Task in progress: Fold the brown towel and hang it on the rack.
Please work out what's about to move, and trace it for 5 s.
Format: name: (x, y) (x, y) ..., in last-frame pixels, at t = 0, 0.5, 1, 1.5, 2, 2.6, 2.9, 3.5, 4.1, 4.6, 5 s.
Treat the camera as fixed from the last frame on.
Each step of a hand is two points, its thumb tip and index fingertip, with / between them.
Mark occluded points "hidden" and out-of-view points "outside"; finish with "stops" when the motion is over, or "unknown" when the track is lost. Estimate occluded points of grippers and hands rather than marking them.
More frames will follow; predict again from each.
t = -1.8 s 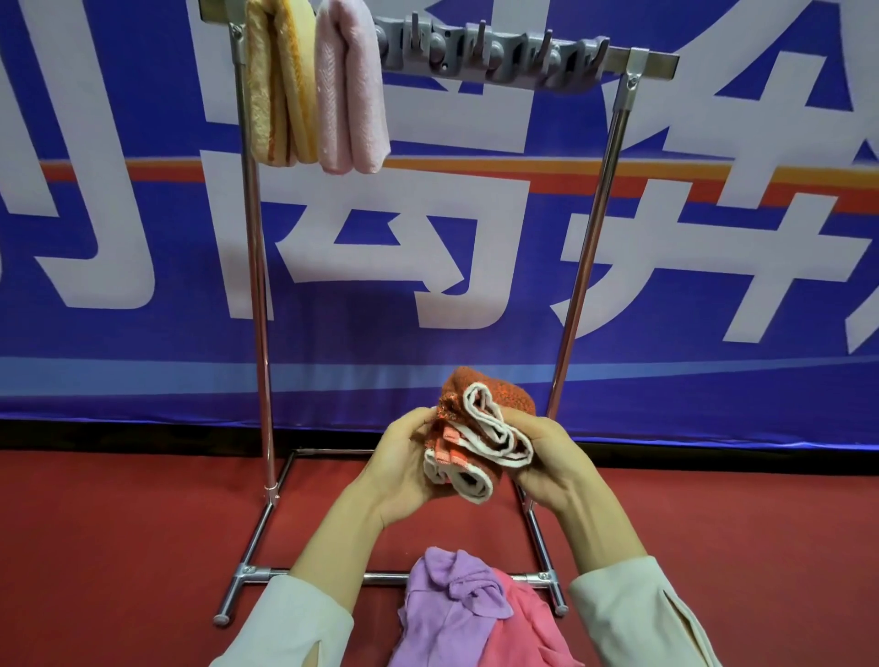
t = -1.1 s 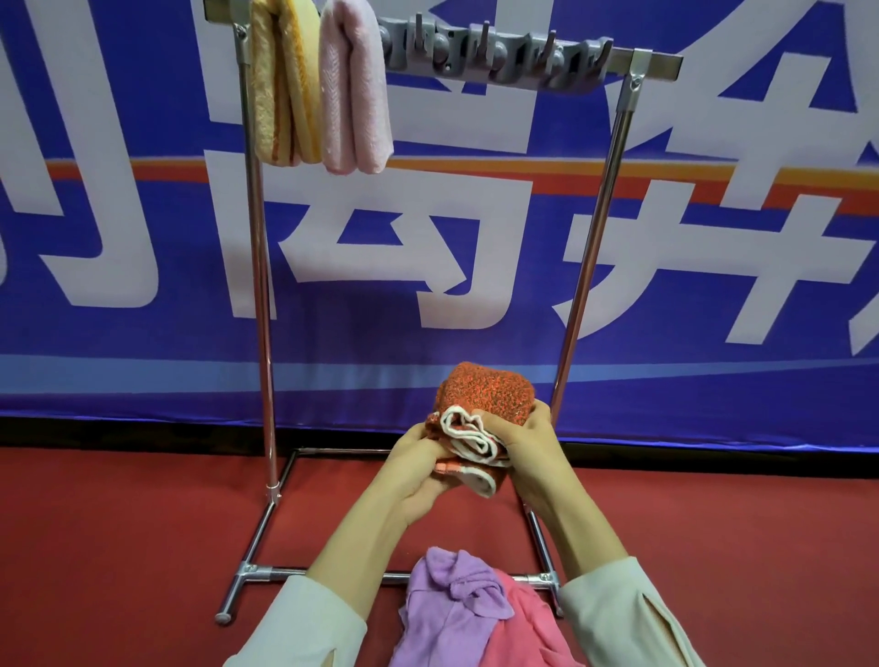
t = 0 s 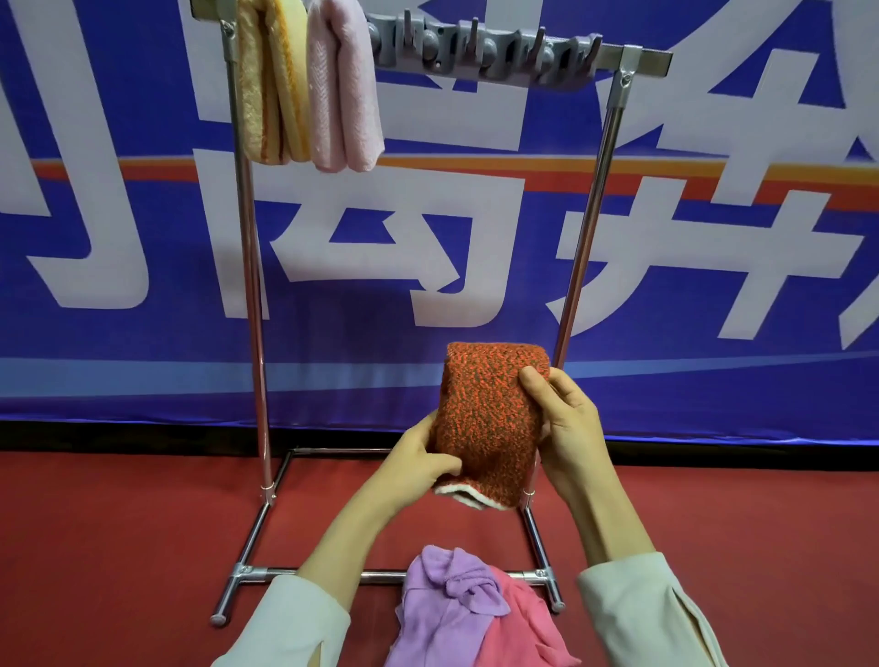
brown towel: (488, 424) (487, 417) (485, 433) (475, 459) (485, 459) (462, 452) (462, 446) (442, 414) (426, 186) (410, 92) (420, 88)
left hand: (456, 472)/(469, 428) (449, 459)/(461, 420) (463, 477)/(450, 401) (484, 435)/(460, 392) (474, 366)/(478, 379) (466, 381)/(452, 370) (461, 382)/(469, 405) (455, 372)/(475, 366) (425, 106)/(441, 117) outside/(423, 13) (390, 45)/(389, 7)
right hand: (520, 374)/(512, 374) (499, 389)/(487, 379) (497, 397)/(489, 378) (481, 379)/(485, 375) (514, 359)/(503, 394) (478, 388)/(459, 401) (471, 400)/(459, 391) (481, 335)/(453, 338) (466, 115)/(437, 117) (431, 5)/(426, 6) (414, 0)/(406, 12)

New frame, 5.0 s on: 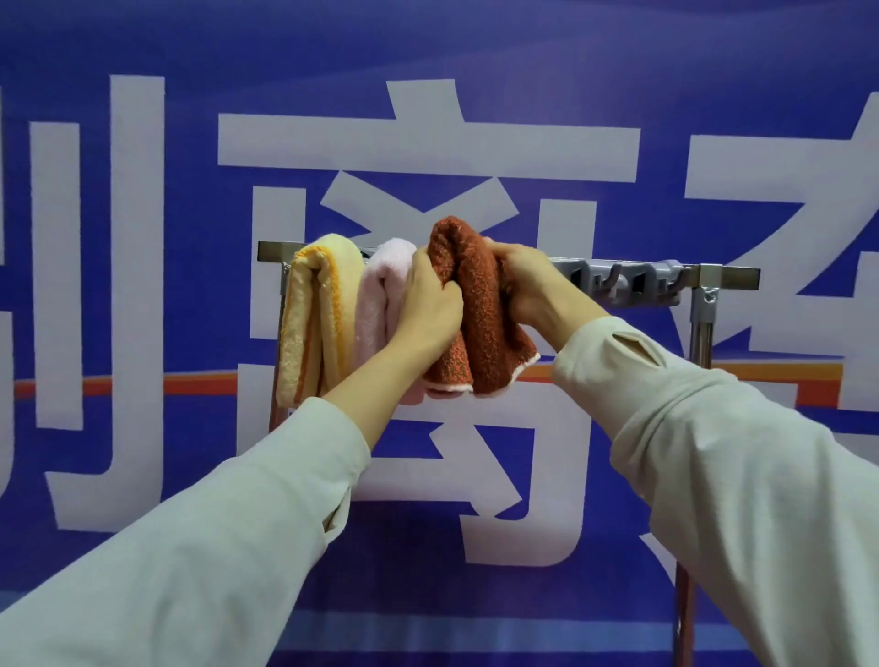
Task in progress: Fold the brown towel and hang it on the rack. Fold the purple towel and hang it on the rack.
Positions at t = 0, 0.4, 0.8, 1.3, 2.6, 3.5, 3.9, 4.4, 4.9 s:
brown towel: (475, 309) (474, 321) (461, 320) (458, 323) (473, 341) stops
left hand: (447, 285)/(446, 251) (452, 295)/(459, 265) (460, 365)/(444, 317) (428, 403)/(446, 374) outside outside outside outside outside
right hand: (473, 243)/(464, 254) (469, 258)/(462, 270) (490, 290)/(489, 272) (461, 392)/(470, 337) outside outside outside outside outside

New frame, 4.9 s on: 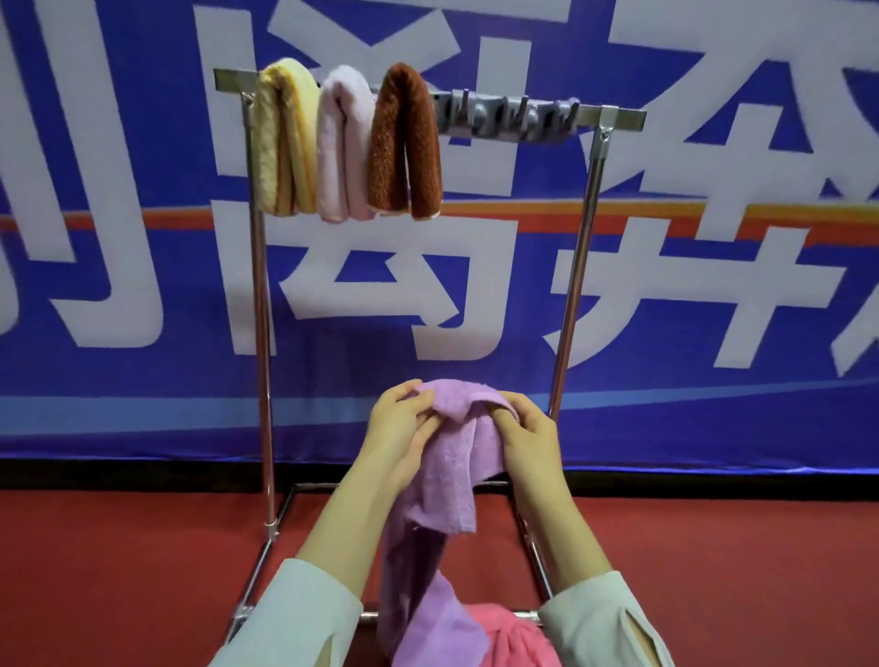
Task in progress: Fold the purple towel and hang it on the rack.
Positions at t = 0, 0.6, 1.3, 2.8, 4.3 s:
purple towel: (437, 495) (444, 541) (460, 551) (439, 536) (436, 507)
left hand: (433, 394)/(434, 382) (457, 438)/(460, 441) (473, 431)/(480, 439) (412, 390)/(417, 395) (389, 378)/(398, 388)
right hand: (489, 406)/(477, 400) (470, 438)/(465, 438) (478, 435)/(478, 448) (460, 479)/(474, 483) (492, 451)/(476, 463)

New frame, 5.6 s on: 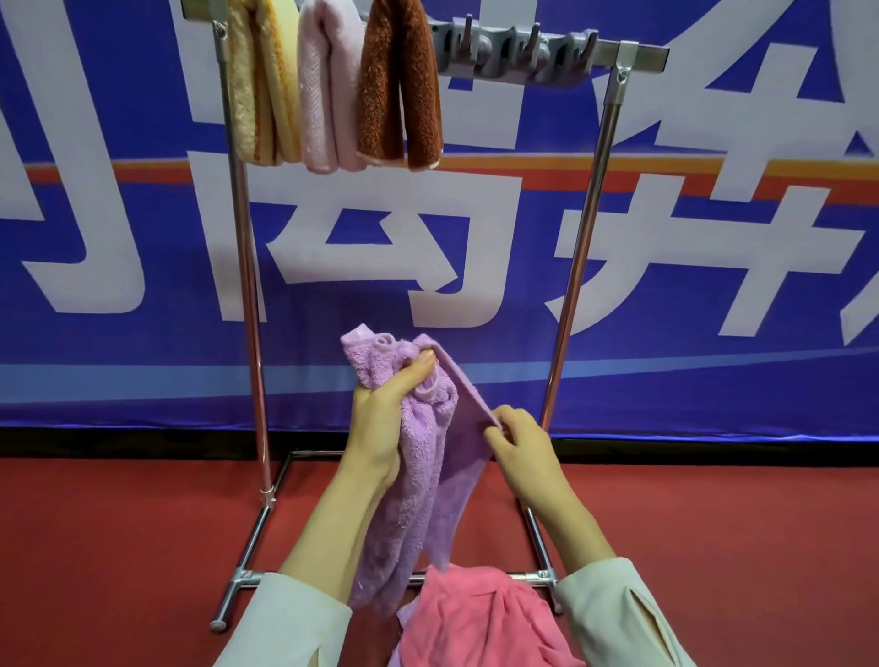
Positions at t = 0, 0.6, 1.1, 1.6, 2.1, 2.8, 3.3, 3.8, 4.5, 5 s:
purple towel: (419, 461) (443, 515) (415, 480) (431, 490) (432, 500) (444, 515) (436, 501) (451, 521) (437, 509) (432, 516)
left hand: (434, 357)/(422, 356) (490, 431)/(488, 413) (435, 382)/(427, 370) (416, 381)/(412, 388) (418, 388)/(450, 379) (459, 382)/(464, 394) (454, 381)/(455, 387) (470, 401)/(494, 393) (432, 369)/(448, 377) (355, 352)/(375, 351)
right hand: (487, 429)/(489, 439) (476, 399)/(471, 396) (468, 440)/(457, 436) (489, 401)/(481, 384) (445, 429)/(444, 388) (478, 395)/(479, 389) (465, 402)/(463, 391) (471, 399)/(474, 401) (461, 420)/(489, 440) (484, 490)/(510, 496)

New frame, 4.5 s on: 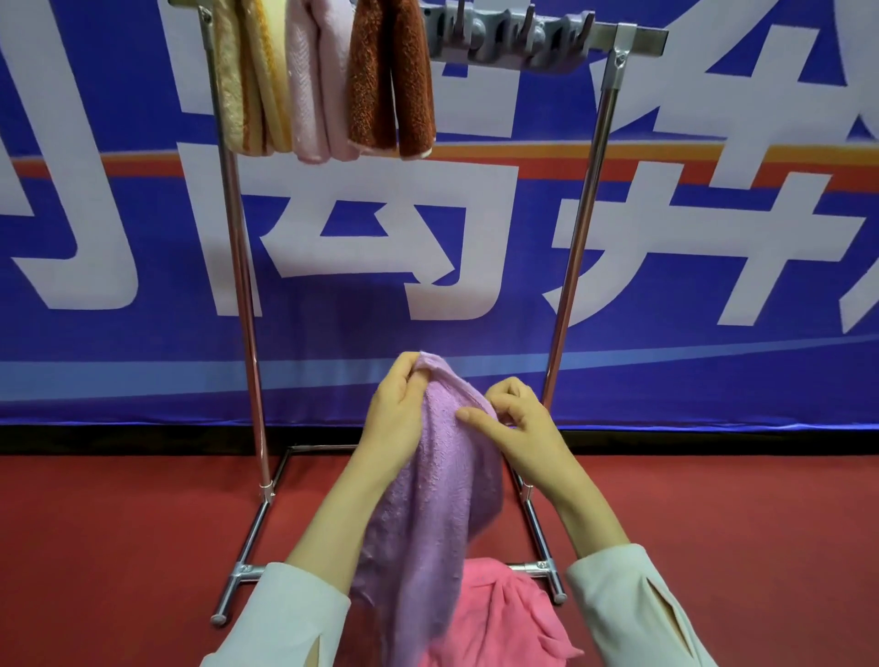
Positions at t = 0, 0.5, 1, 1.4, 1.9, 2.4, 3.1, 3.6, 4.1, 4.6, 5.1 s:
purple towel: (433, 502) (428, 509) (390, 483) (387, 499) (439, 514) (400, 510) (409, 474) (405, 483) (440, 491) (446, 480) (442, 513)
left hand: (426, 361)/(442, 370) (348, 345)/(369, 344) (336, 355)/(356, 349) (420, 382)/(436, 391) (402, 366)/(422, 367) (325, 350)/(344, 349) (292, 380)/(302, 367) (293, 374)/(301, 359) (283, 386)/(286, 372) (310, 392)/(325, 381) (420, 389)/(437, 367)
right hand: (456, 412)/(485, 432) (480, 483)/(506, 488) (540, 484)/(535, 489) (439, 456)/(442, 428) (443, 420)/(455, 434) (506, 520)/(516, 499) (524, 454)/(540, 452) (528, 451)/(532, 445) (568, 405)/(557, 397) (588, 398)/(579, 387) (502, 422)/(489, 390)

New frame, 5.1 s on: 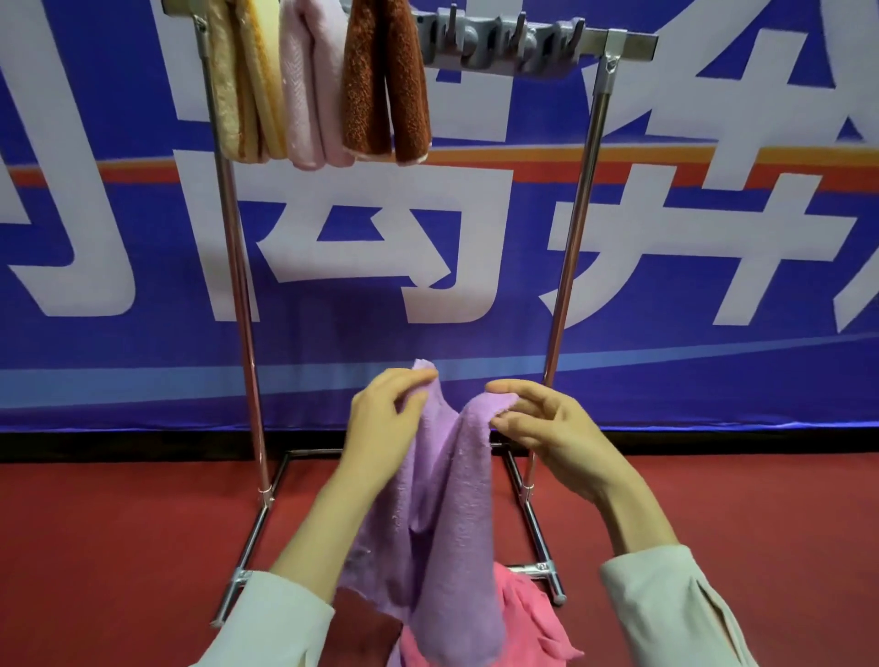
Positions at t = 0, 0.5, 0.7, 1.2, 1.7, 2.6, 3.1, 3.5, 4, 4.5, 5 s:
purple towel: (439, 516) (449, 515) (454, 523) (427, 497) (406, 486) (425, 498) (394, 508) (415, 515) (463, 505) (455, 510) (432, 505)
left hand: (417, 393)/(433, 371) (460, 396)/(446, 387) (463, 395)/(450, 385) (436, 382)/(424, 368) (386, 374)/(372, 367) (418, 380)/(384, 365) (419, 385)/(388, 368) (424, 401)/(447, 390) (458, 406)/(440, 398) (469, 422)/(445, 392) (446, 418)/(427, 397)
right hand: (498, 425)/(485, 393) (468, 396)/(482, 389) (469, 399)/(494, 385) (458, 432)/(474, 434) (487, 440)/(505, 437) (480, 411)/(473, 413) (448, 436)/(438, 426) (449, 418)/(455, 417) (466, 409)/(481, 398) (469, 406)/(496, 388) (479, 450)/(493, 418)

